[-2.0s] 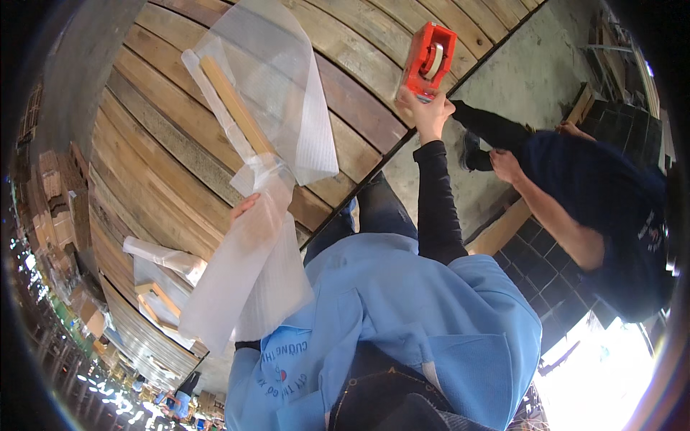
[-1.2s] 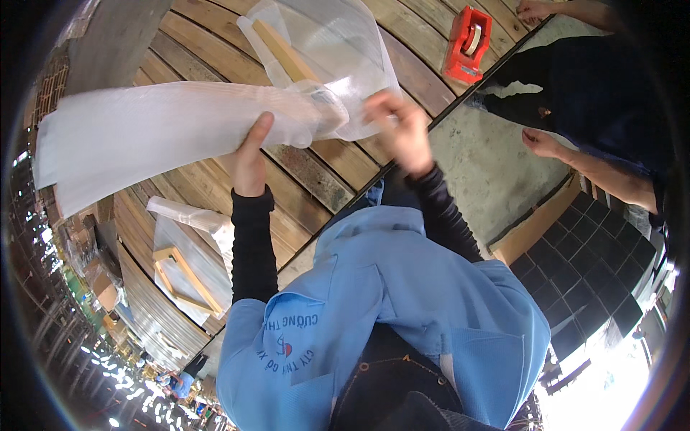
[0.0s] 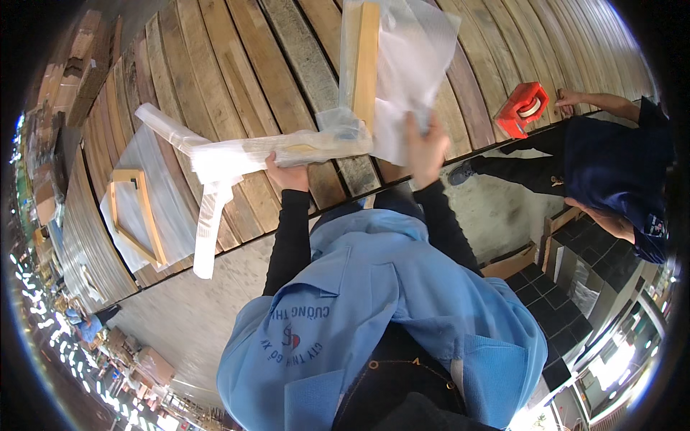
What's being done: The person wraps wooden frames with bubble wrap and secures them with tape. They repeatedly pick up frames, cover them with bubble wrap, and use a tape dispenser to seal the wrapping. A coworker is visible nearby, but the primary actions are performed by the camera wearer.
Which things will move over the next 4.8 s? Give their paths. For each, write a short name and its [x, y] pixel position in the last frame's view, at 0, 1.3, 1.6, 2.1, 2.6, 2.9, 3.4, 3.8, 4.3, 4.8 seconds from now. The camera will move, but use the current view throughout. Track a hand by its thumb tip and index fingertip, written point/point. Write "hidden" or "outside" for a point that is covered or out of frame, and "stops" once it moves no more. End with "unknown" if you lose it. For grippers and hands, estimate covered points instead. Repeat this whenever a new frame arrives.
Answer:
left hand: [274, 151]/[282, 139] [307, 163]/[310, 152] [308, 160]/[310, 156] [309, 157]/[309, 153] [311, 159]/[308, 154] [315, 155]/[309, 149] [311, 156]/[302, 148] [304, 144]/[296, 135] [289, 81]/[280, 97] [342, 72]/[326, 65]
right hand: [401, 118]/[410, 112] [398, 114]/[403, 106] [336, 145]/[335, 130] [326, 156]/[320, 152] [325, 155]/[322, 147] [328, 140]/[330, 125] [317, 146]/[324, 125] [319, 129]/[316, 115] [406, 74]/[408, 75] [350, 54]/[370, 52]

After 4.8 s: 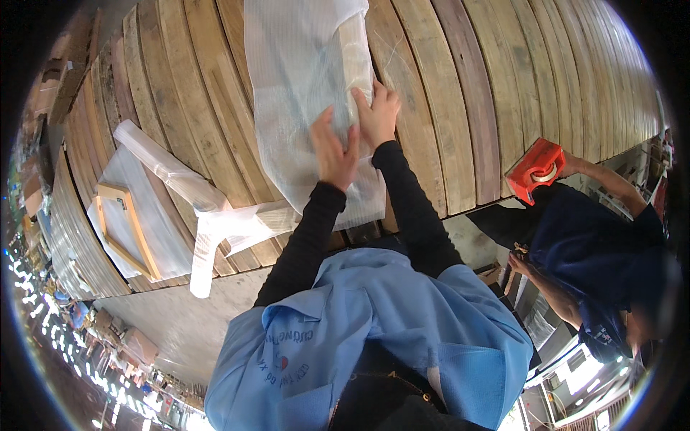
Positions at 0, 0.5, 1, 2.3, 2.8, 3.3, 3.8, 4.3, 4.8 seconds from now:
wrapped bundle of wooden frames: [361, 189] [357, 189] [364, 226] [324, 185] [340, 154] [342, 195] [338, 202] [325, 197] [324, 204]
left hand: [347, 125]/[328, 110] [357, 123]/[357, 114] [380, 235]/[376, 186] [340, 170]/[292, 117] [346, 180]/[311, 126] [355, 185]/[329, 123] [351, 180]/[324, 120] [347, 186]/[325, 131] [344, 198]/[324, 148]
right hand: [358, 93]/[379, 86] [370, 99]/[358, 120] [367, 114]/[331, 121] [356, 207]/[355, 169] [320, 358]/[298, 382] [433, 185]/[427, 181] [397, 188]/[394, 185] [353, 176]/[337, 188] [331, 185]/[366, 189]

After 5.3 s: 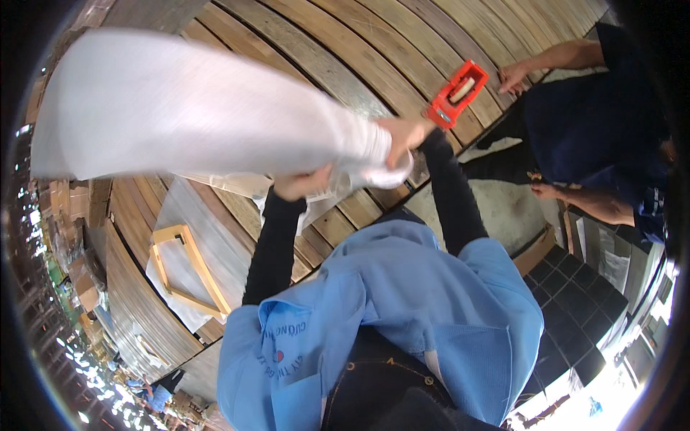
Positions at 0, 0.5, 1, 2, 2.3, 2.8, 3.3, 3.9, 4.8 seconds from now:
wrapped bundle of wooden frames: [367, 149] [280, 250] [283, 219] [331, 232] [333, 223] [319, 186] [298, 204] [316, 190] [299, 145]
left hand: [328, 167]/[317, 132] [165, 276]/[173, 196] [199, 232]/[199, 193] [320, 243]/[330, 223] [306, 234]/[311, 219] [309, 205]/[302, 186] [312, 208]/[303, 188] [312, 203]/[303, 185] [225, 186]/[211, 174]
right hand: [388, 175]/[349, 125] [322, 233]/[294, 218] [335, 193]/[316, 186] [395, 188]/[400, 170] [467, 90]/[463, 93] [447, 122]/[442, 122] [331, 181]/[323, 180] [338, 188]/[362, 196] [302, 163]/[329, 152]

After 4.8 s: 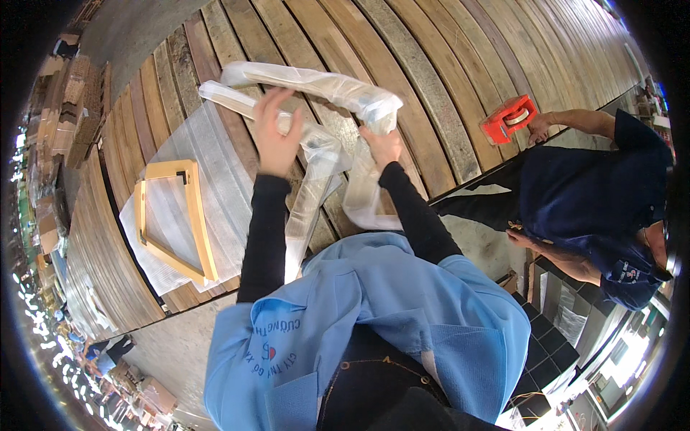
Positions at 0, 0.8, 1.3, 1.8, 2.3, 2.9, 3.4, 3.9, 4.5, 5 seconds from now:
red tape dispenser: [509, 120] [509, 118] [451, 146] [228, 293] [252, 199] [259, 169] stops
wrapped bundle of wooden frames: [372, 108] [359, 129] stops
L-shaped wooden frame: [143, 240] [143, 240] [143, 240] [143, 240] [143, 240] [138, 245] [110, 275] [106, 259] [116, 194] [137, 152]
L-shaped wooden frame: [190, 169] [190, 169] [190, 169] [190, 169] [190, 169] [190, 169] [190, 169] [216, 151] [213, 160] [212, 172]
left hand: [299, 113]/[290, 93] [257, 278]/[248, 271] [260, 259]/[247, 252] [259, 312]/[252, 310] [265, 337]/[261, 335] [180, 279]/[176, 276] [138, 262]/[125, 258] [104, 260]/[99, 262] [102, 184]/[105, 182] [124, 153]/[129, 152]
right hand: [360, 129]/[382, 129] [486, 117]/[501, 145] [457, 147]/[460, 151] [268, 276]/[271, 270] [263, 209]/[285, 197] [195, 273]/[194, 258] [145, 303]/[146, 285] [210, 219]/[228, 209] [209, 233]/[221, 227] [209, 249]/[219, 243]

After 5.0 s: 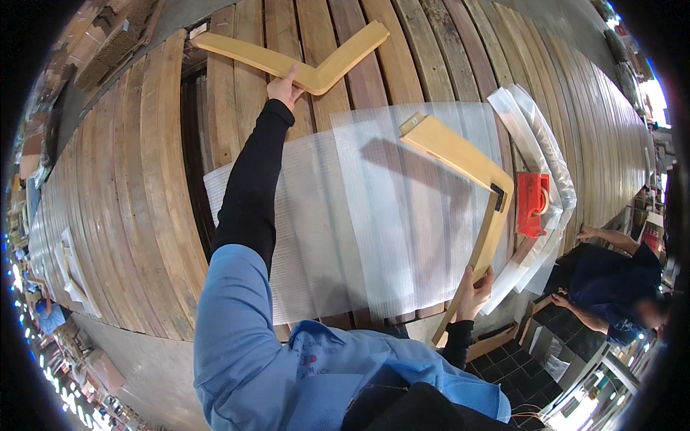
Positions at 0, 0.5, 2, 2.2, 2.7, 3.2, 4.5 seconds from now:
L-shaped wooden frame: [501, 187] [409, 173] [466, 362] [480, 355] [482, 357] [468, 370] [441, 270]
translucent bubble wrap sheet: [302, 226] [302, 226] [275, 248] [287, 261] [333, 283] [343, 283] [373, 284]
left hand: [294, 66]/[294, 71] [344, 192]/[315, 126] [240, 256]/[260, 246] [285, 261]/[302, 247] [361, 284]/[339, 262] [381, 280]/[385, 259] [410, 227]/[414, 224]
right hand: [471, 269]/[483, 263] [439, 295]/[439, 272] [547, 347]/[533, 337] [554, 343]/[541, 333] [552, 336]/[538, 328] [544, 353]/[529, 346] [441, 221]/[453, 208]

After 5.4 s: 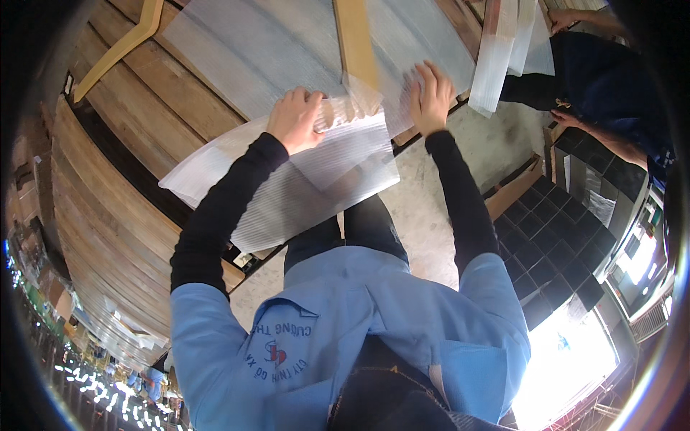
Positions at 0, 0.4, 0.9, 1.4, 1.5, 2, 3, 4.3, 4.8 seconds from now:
L-shaped wooden frame: [146, 28] [146, 28] [146, 28] [146, 28] [146, 28] [146, 28] [146, 28] [326, 104] [323, 105]
L-shaped wooden frame: [364, 106] [336, 148] [326, 126] [324, 120] [324, 121] [322, 117] [331, 114] hidden hidden
translucent bubble wrap sheet: [293, 170] [287, 189] [273, 186] [268, 175] [268, 177] [261, 175] [251, 175] [261, 177] [261, 173]
translucent bubble wrap sheet: [334, 48] [336, 56] [347, 53] [368, 52] [372, 52] [371, 45] [394, 34] stops
left hand: [319, 129]/[321, 97] [298, 177]/[299, 141] [289, 152]/[289, 119] [287, 145]/[274, 111] [285, 145]/[270, 104] [344, 153]/[330, 105] [359, 149]/[346, 116] [376, 137]/[346, 108] [330, 216]/[328, 201]
right hand: [399, 93]/[405, 67] [356, 82]/[371, 55] [267, 90]/[242, 87] [340, 96]/[327, 91] [346, 107]/[332, 103] [359, 115]/[338, 97] outside [315, 64]/[310, 44] [330, 75]/[345, 51]

